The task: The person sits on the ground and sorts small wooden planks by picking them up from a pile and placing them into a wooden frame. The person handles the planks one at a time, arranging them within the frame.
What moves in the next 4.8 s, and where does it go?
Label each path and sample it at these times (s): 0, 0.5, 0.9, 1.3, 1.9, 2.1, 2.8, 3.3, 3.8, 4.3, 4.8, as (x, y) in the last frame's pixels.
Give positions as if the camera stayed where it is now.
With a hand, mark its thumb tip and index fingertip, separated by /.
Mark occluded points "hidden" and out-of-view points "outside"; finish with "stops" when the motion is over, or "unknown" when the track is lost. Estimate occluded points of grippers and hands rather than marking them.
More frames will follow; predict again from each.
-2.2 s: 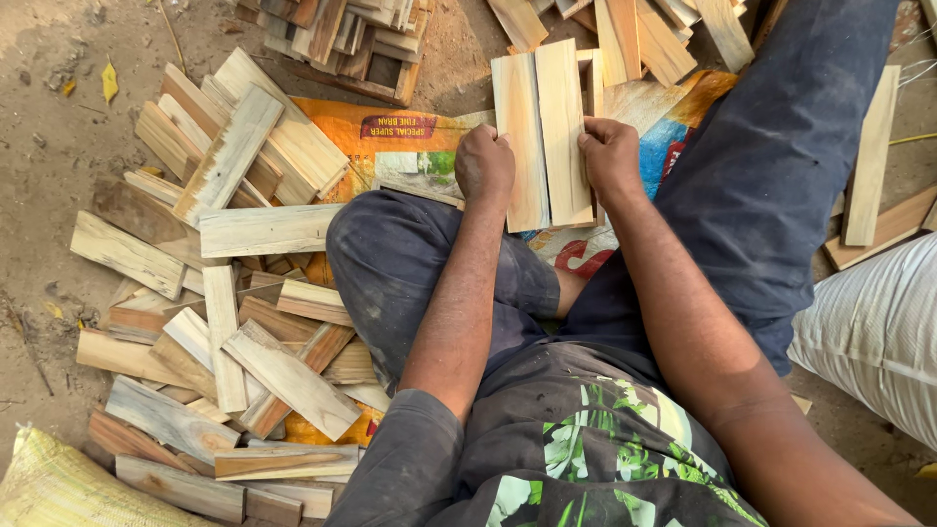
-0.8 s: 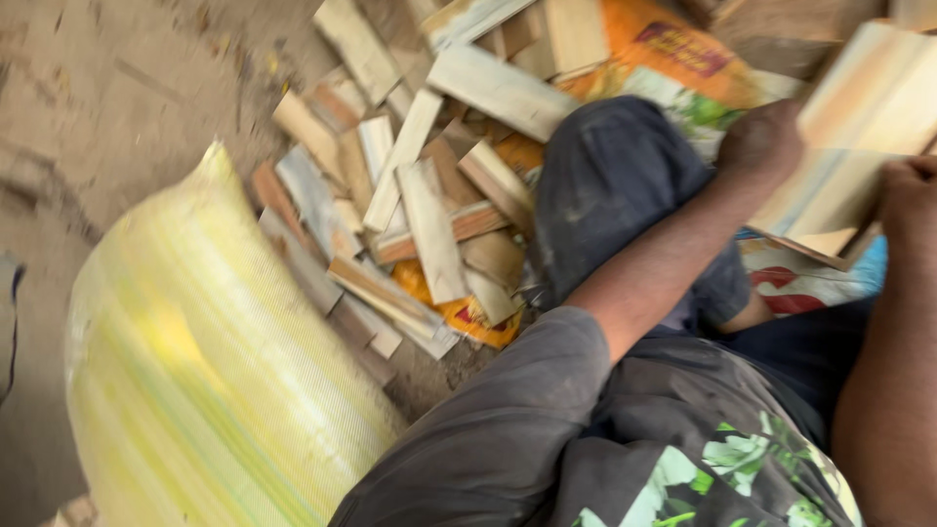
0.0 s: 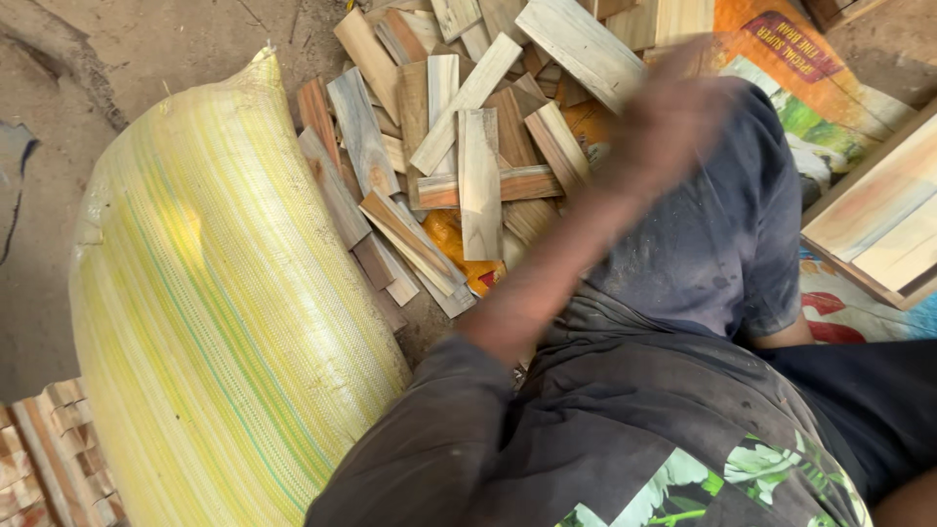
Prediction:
wide plank with orange streak and blue-grey edge: (876, 190) (876, 190) (876, 190) (876, 190) (876, 190) (876, 190) (876, 190) (881, 165) (895, 160) (880, 161) (884, 158)
pale cream plank with small dark marks: (908, 242) (908, 242) (908, 242) (908, 242) outside outside (456, 174) stops
narrow pale plank: (466, 102) (466, 102) (469, 105) (453, 48) (879, 63) (825, 83) outside outside outside (934, 188) (918, 186)
left hand: (699, 111)/(701, 79) (416, 170)/(402, 157) (429, 161)/(403, 159) (400, 124)/(398, 113) (634, 159)/(651, 129) (610, 167)/(633, 154) (888, 218)/(936, 197) (874, 152)/(856, 138) (874, 151)/(856, 145) (866, 147)/(846, 147) (865, 146)/(846, 149)

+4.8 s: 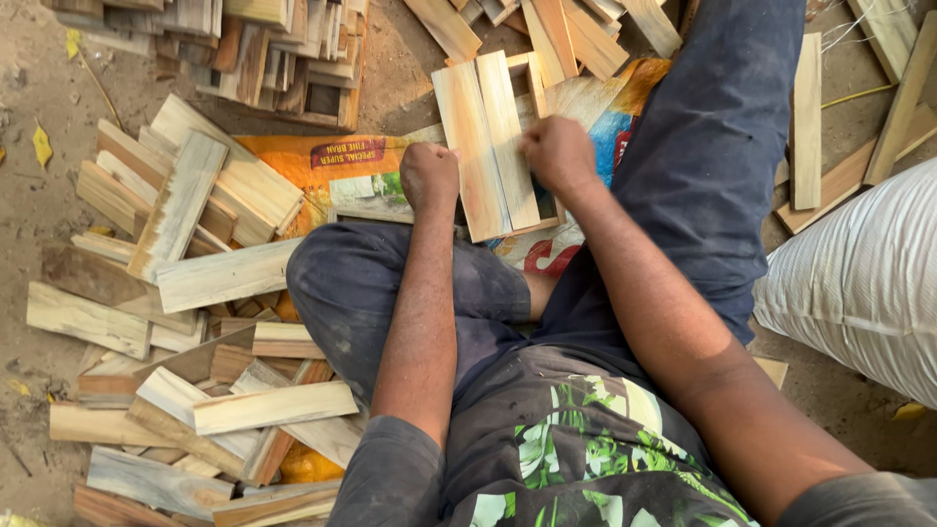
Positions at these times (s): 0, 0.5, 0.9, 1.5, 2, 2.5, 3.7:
orange-tan plank: (558, 32) (558, 32) (558, 32) (558, 32) outside outside outside

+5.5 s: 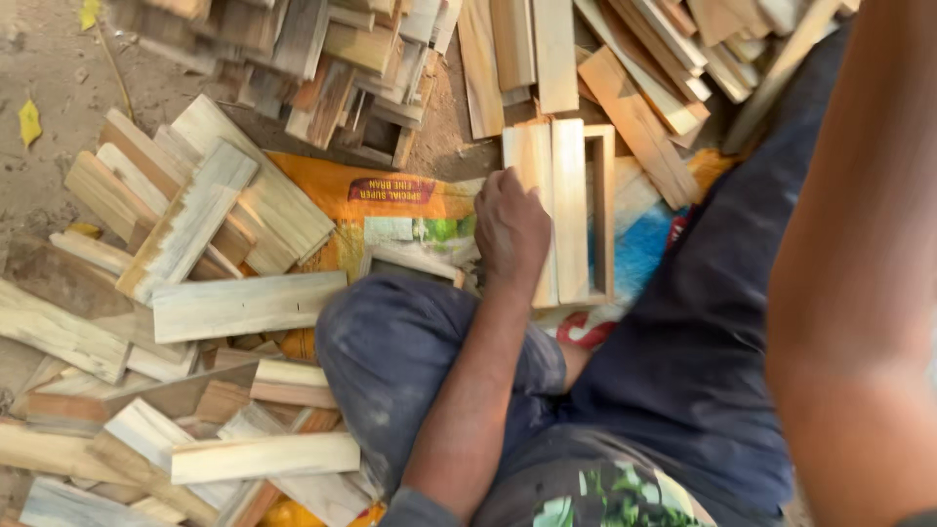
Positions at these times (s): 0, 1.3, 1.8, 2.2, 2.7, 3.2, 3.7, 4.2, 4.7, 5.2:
wide plank with orange streak and blue-grey edge: (533, 198) (520, 218) (522, 216) (521, 215) (523, 217) (522, 217) (523, 218) (523, 220) (523, 224) (520, 217)
orange-tan plank: (638, 127) (638, 127) (618, 117) (614, 185) (591, 199) (586, 202) (587, 202) (589, 206) (629, 185) (708, 201)
dark grey plank: hidden (592, 213) (746, 176) stops
left hand: (535, 195)/(514, 177) (515, 221)/(495, 222) (514, 220)/(499, 226) (511, 220)/(496, 223) (516, 222)/(496, 227) (516, 224)/(496, 226) (514, 230)/(495, 232) (517, 232)/(491, 227) (516, 226)/(491, 225) (507, 216)/(487, 219)
right hand: (736, 7)/outside (591, 225)/(608, 219) (651, 161)/(688, 125) (625, 205)/(635, 188) (607, 219)/(612, 211) (599, 227)/(605, 224) (595, 230)/(608, 236) (592, 231)/(603, 242) (633, 202)/(631, 207) (800, 207)/(657, 199)

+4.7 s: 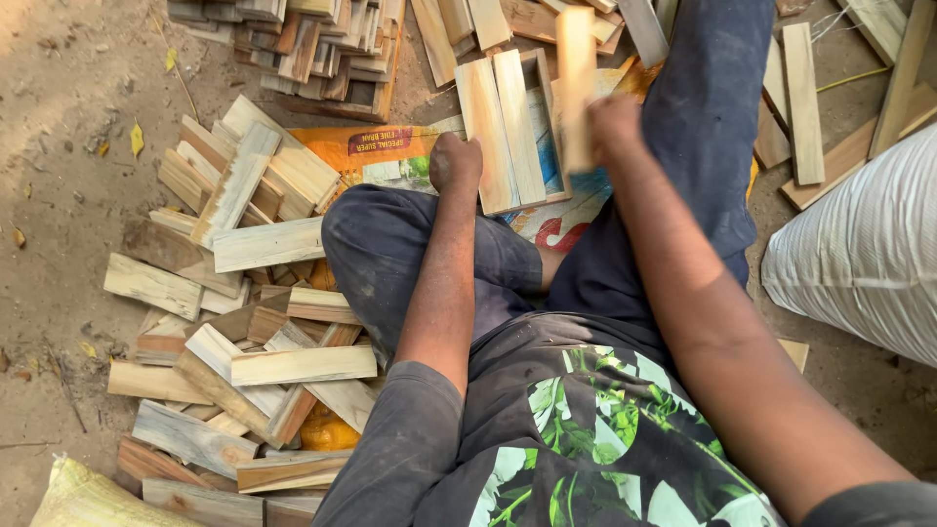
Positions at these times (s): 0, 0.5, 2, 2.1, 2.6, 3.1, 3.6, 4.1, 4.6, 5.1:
wide plank with orange streak and blue-grey edge: (488, 136) (488, 135) (487, 134) (488, 134) (488, 134) (486, 113) outside outside outside outside
orange-tan plank: (577, 88) (615, 57) (546, 118) (547, 118) (546, 117) (575, 107) (515, 70) outside outside outside
left hand: (480, 136)/(462, 143) (475, 134)/(462, 144) (480, 146)/(469, 151) (481, 146)/(469, 152) (481, 144)/(464, 149) (470, 126)/(456, 126) outside outside outside outside
right hand: (572, 90)/(574, 99) (669, 21)/(564, 58) (551, 116)/(558, 114) (552, 118)/(562, 120) (551, 126)/(570, 136) (580, 103)/(587, 103) (536, 79)/(539, 44) outside outside (509, 145)/(545, 124)

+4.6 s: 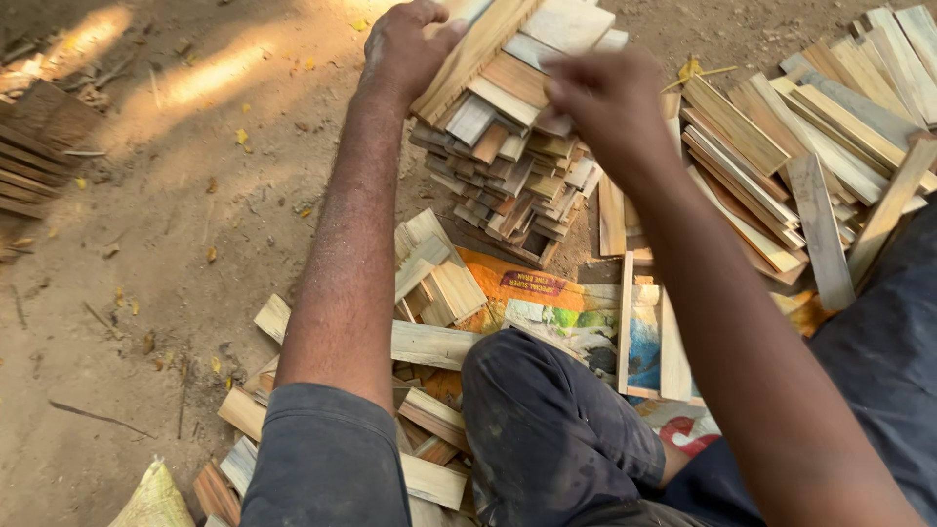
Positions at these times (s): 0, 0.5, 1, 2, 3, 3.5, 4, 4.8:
wide plank with orange streak and blue-grey edge: (458, 18) (449, 44) (450, 39) hidden hidden hidden hidden hidden
pale cream plank with small dark marks: (429, 480) (429, 480) (429, 480) (429, 480) (429, 480) (429, 480) (429, 480) (400, 475)
narrow pale plank: (675, 351) (676, 318) (667, 112) hidden hidden hidden hidden hidden
cream and brown two-tone plank: (433, 417) (433, 417) (433, 417) (433, 417) (433, 417) (432, 418) (332, 462) (689, 390)
left hand: (459, 30)/(445, 15) (484, 70)/(433, 17) (482, 67)/(432, 32) unknown
right hand: (560, 102)/(557, 94) (653, 336)/(696, 328) (674, 134)/(671, 115) (637, 329)/(639, 313) (745, 337)/(769, 317) unknown

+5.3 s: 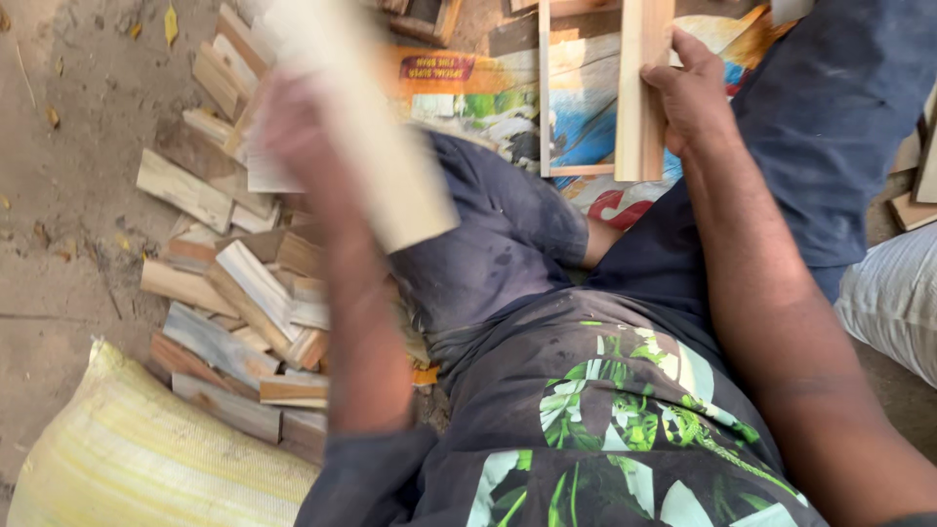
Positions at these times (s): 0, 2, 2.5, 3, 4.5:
pale cream plank with small dark marks: (369, 117) (553, 83) stops
cream and brown two-tone plank: (643, 85) (596, 79) stops
left hand: (325, 82)/(332, 78) (540, 83)/(535, 95) stops

